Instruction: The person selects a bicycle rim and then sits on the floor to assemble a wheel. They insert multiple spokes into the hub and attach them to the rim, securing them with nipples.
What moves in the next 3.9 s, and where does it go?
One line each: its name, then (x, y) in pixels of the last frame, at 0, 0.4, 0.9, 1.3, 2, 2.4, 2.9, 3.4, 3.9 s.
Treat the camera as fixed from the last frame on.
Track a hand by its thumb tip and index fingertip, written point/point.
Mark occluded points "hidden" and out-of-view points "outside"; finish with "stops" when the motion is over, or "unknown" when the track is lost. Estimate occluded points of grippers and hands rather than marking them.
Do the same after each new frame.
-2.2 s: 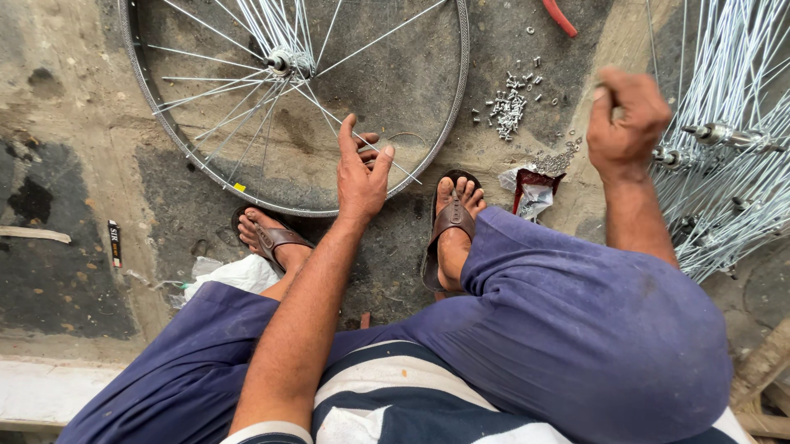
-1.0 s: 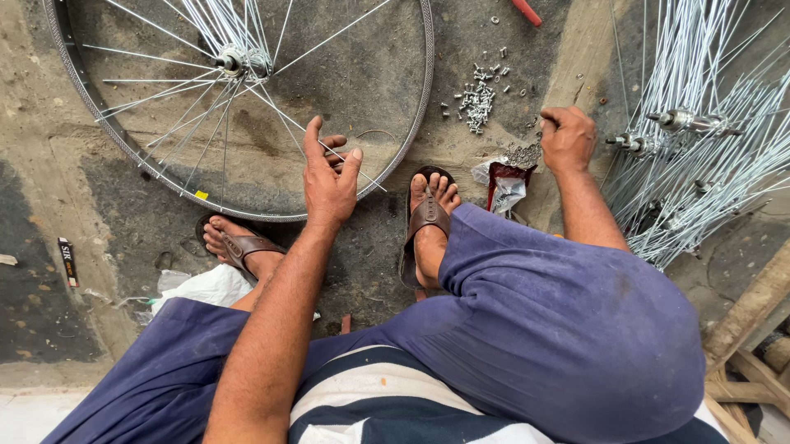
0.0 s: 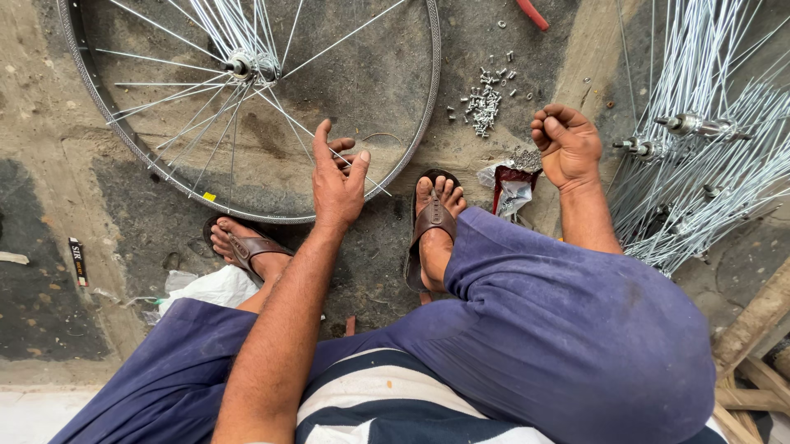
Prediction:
silver bicycle rim with yellow sticker: (251, 64) (251, 64) (251, 64) (251, 64) (251, 64) (251, 64) (220, 42) (227, 185) (273, 184)
wheel hub with silver spokes: (246, 67) (245, 65) (257, 80) (284, 114) (263, 85) (248, 70) (258, 71) (282, 101) (295, 111)
left hand: (366, 153)/(325, 121) (363, 155)/(320, 122) (363, 155)/(308, 122) (358, 148)/(291, 127) (356, 153)/(294, 129) (349, 159)/(309, 141) (350, 155)/(313, 134) (359, 150)/(318, 135) (360, 149)/(318, 135)
right hand: (549, 119)/(550, 109) (543, 115)/(542, 105) (522, 88)/(528, 87) (509, 84)/(511, 84) (457, 116)/(454, 107) (457, 45)/(464, 46) (442, 27)/(452, 35) (479, 93)/(509, 82) (489, 90)/(512, 65)

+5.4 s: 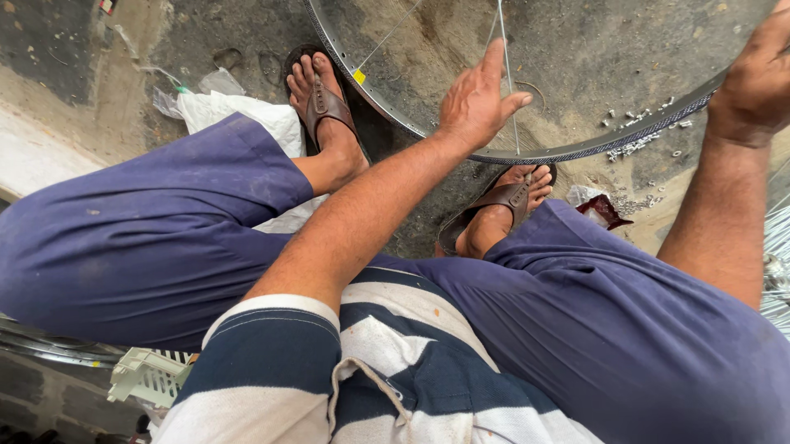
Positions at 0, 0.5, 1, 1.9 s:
silver bicycle rim with yellow sticker: (531, 37) hidden hidden (526, 93)
left hand: (527, 100)/(497, 41) (519, 100)/(498, 47) (502, 91)/(485, 39) (494, 91)/(475, 39)

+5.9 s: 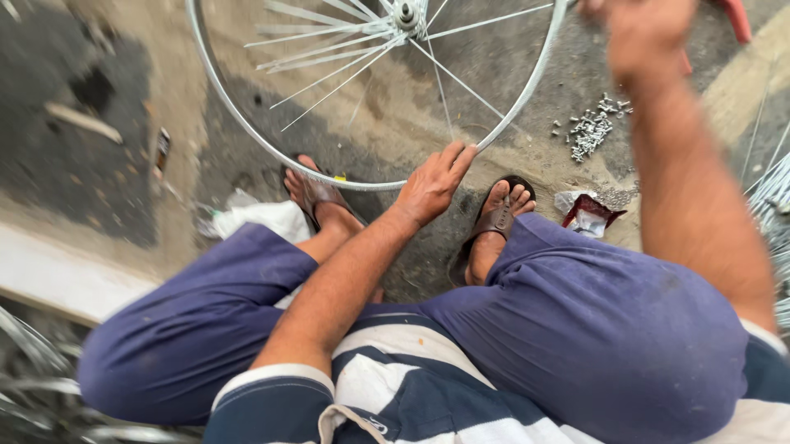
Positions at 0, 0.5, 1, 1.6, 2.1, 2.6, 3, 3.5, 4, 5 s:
silver bicycle rim with yellow sticker: (378, 37) (388, 18) (385, 20) (383, 20) (383, 21) (383, 22) (384, 23) (385, 29) (385, 32) (382, 37)
small silver spoke nipple: hidden (531, 149) (533, 140) (532, 139) (534, 139) (534, 136) (536, 133) stops
left hand: (450, 177)/(472, 145) (442, 170)/(454, 134) (441, 169)/(455, 136) (441, 169)/(455, 136) (440, 168)/(454, 135) (441, 168)/(455, 135) (443, 167)/(457, 134) stops
right hand: (563, 18)/(568, 3) (537, 152)/(547, 143) (539, 144)/(554, 134) (540, 142)/(556, 131) (541, 143)/(555, 132) (542, 141)/(551, 131) (543, 134)/(535, 143) (540, 129)/(529, 147) (545, 125)/(536, 135) (549, 121)/(539, 137)

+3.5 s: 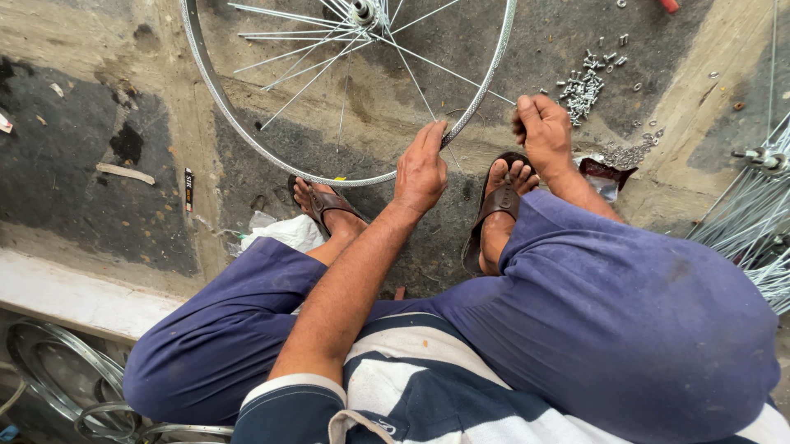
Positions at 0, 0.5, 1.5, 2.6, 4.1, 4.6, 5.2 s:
silver bicycle rim with yellow sticker: (349, 35) (349, 37) (348, 42) (348, 41) (347, 42) (343, 2) outside
right hand: (522, 100)/(517, 120) (523, 94)/(520, 107) (529, 89)/(525, 108) (522, 87)/(524, 106) (535, 79)/(529, 113) (525, 82)/(519, 101) (541, 116)/(543, 119)

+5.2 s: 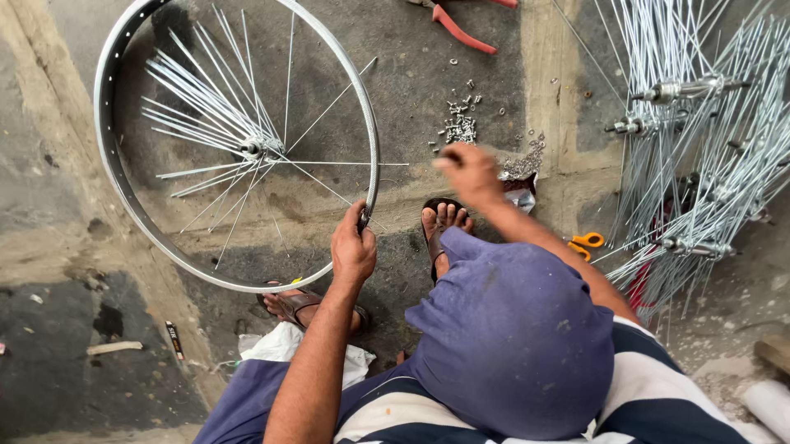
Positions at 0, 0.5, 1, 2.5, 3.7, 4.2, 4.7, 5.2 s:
silver bicycle rim with yellow sticker: (237, 136) (238, 133) (236, 140) (232, 157) (238, 147) (232, 147) (235, 152) (232, 161)
small silver spoke nipple: hidden hidden hidden hidden (381, 170) (389, 204) (402, 204) (399, 212)
left hand: (363, 230)/(360, 201) (365, 228)/(361, 200) (365, 228)/(363, 200) (357, 240)/(357, 210) (366, 209)/(369, 197) (369, 197)/(368, 184) (365, 203)/(367, 192) (361, 209)/(365, 198)
right hand: (438, 163)/(444, 163) (525, 137)/(523, 134) (520, 141)/(519, 132) (468, 97)/(473, 100) (394, 180)/(386, 172) (388, 211)/(385, 200) (412, 208)/(419, 195) (407, 216)/(414, 205)

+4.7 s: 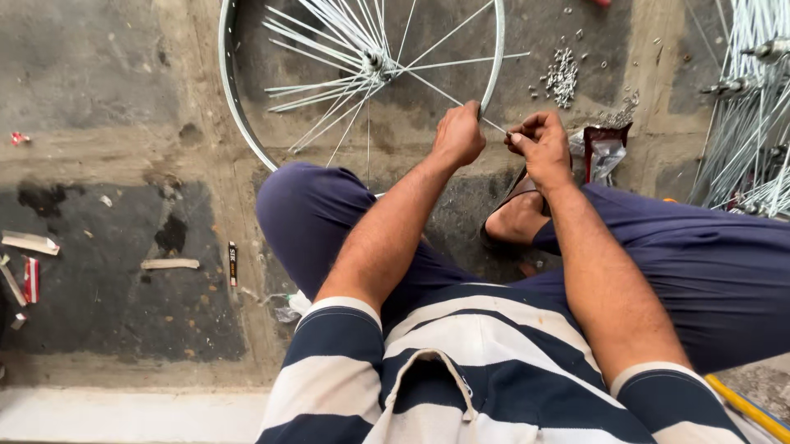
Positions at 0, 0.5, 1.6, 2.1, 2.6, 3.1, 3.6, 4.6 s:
silver bicycle rim with yellow sticker: (362, 62) (360, 68) (356, 123) (353, 93) (356, 59) (359, 62) (359, 70) (387, 63)
left hand: (471, 130)/(474, 120) (469, 132)/(473, 123) (471, 131)/(476, 116) (472, 126)/(475, 118) (468, 136)/(470, 115) (467, 138)/(469, 115) (467, 138)/(471, 118) (385, 127)/(373, 122)
right hand: (517, 138)/(527, 124) (513, 143)/(523, 131) (518, 126)/(509, 150) (513, 163)/(522, 149) (504, 128)/(496, 142) (502, 131)/(498, 146) (502, 132)/(498, 148) (477, 135)/(482, 140)

